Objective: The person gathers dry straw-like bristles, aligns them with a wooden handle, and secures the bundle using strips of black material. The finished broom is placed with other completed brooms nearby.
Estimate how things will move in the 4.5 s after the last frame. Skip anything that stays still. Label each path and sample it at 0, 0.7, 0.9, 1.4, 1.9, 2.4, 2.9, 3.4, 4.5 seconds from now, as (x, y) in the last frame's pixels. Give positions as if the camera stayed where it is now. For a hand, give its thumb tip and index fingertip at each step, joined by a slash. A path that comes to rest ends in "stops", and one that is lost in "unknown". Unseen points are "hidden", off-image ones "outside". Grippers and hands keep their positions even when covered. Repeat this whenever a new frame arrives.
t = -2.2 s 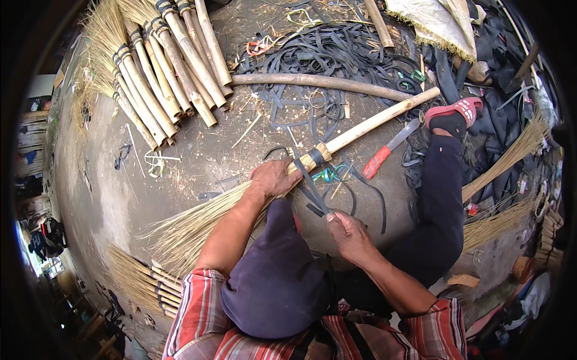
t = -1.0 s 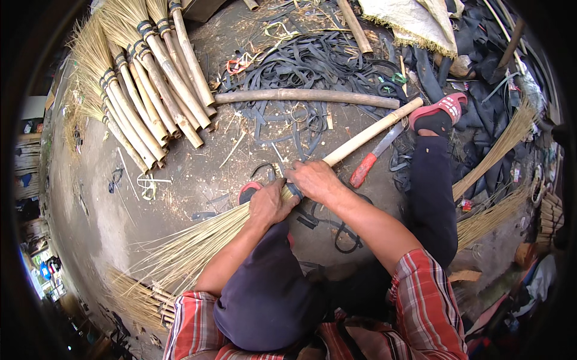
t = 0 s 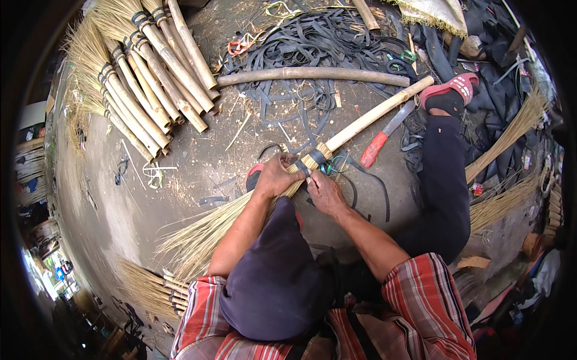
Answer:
straw broom with wooden handle: (309, 162) (311, 161) (308, 160) (307, 166) (304, 161) (275, 132) (214, 113) (139, 43) (165, 29)
black rubber strip: (303, 168) (301, 166) (302, 165) (306, 171) (302, 168) (267, 134) (184, 129) (126, 30) (175, 14)
left hand: (307, 174)/(291, 159) (307, 173)/(292, 161) (306, 174)/(290, 159) (308, 193)/(290, 173) (305, 195)/(285, 169) (272, 184)/(279, 174) (203, 123)/(197, 115) (137, 157)/(145, 136) (434, 228)/(434, 192)
right hand: (310, 180)/(314, 179) (312, 174)/(319, 170) (315, 176)/(320, 168) (327, 161)/(319, 149) (326, 158)/(319, 149) (295, 142)/(291, 114) (300, 195)/(307, 130) (334, 188)/(341, 172) (302, 175)/(310, 174)

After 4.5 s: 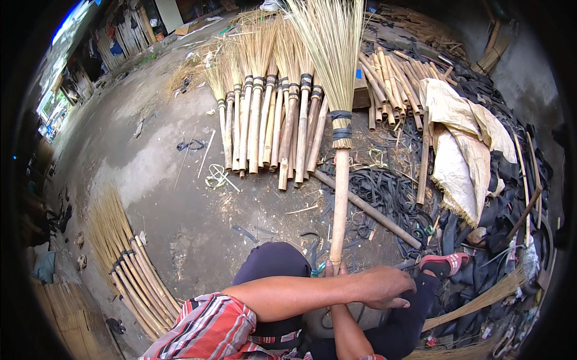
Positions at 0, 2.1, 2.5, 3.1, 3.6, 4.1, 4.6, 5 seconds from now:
straw broom with wooden handle: (342, 126) hidden (361, 36) stops
left hand: (403, 306)/(409, 290) (386, 280)/(391, 263) (387, 282)/(390, 262) (384, 274)/(387, 256) (381, 270)/(384, 250) (378, 271)/(381, 254) (377, 275)/(380, 256) (380, 279)/(382, 259)

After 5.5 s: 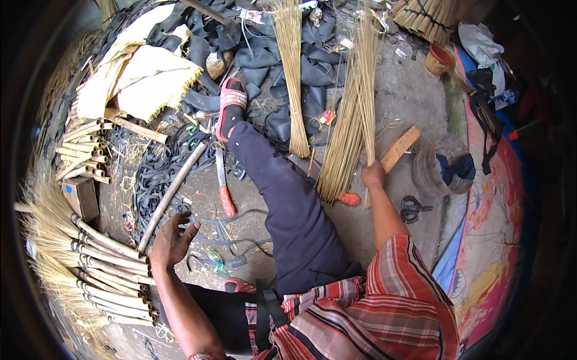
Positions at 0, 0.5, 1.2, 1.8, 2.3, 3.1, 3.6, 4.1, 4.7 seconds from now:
bundle of loose straw bristles: (368, 108) (371, 106) (394, 93) (325, 85) (240, 124) (106, 181) (152, 166) (98, 212) (97, 198)
left hand: (198, 225)/(186, 214) (202, 224)/(191, 214) (204, 225)/(193, 214) (286, 194)/(255, 150) (221, 156)/(290, 135) (166, 169)/(179, 183) (240, 191)/(238, 197) (149, 204)/(151, 191) (189, 196)/(201, 209)
right hand: (365, 167)/(369, 165) (367, 166)/(371, 165) (369, 166)/(373, 164) (354, 191)/(370, 165) (322, 201)/(333, 172) (226, 204)/(227, 134) (206, 224)/(200, 178) (230, 231)/(227, 218) (235, 235)/(233, 225)

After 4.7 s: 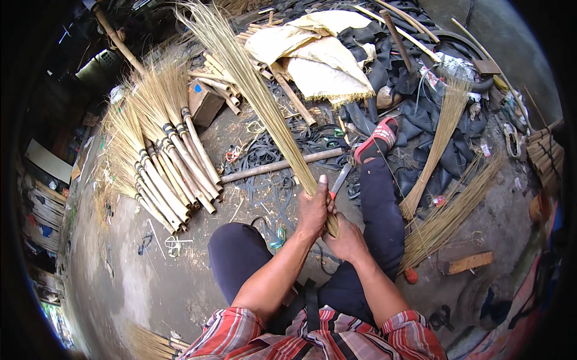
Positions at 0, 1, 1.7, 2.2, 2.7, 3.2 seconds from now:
bundle of loose straw bristles: (270, 117) (289, 126) (326, 105) (295, 94) (283, 99) (258, 141)
left hand: (326, 178)/(325, 194) (318, 180)/(313, 192) (345, 202)/(341, 202) (351, 206)/(349, 194) (338, 201)/(337, 187) (296, 153)/(300, 170)
right hand: (326, 231)/(329, 224) (428, 218)/(428, 218) (337, 184)/(350, 171) (326, 169)/(330, 159) (325, 175)/(331, 169) (323, 216)/(343, 190)

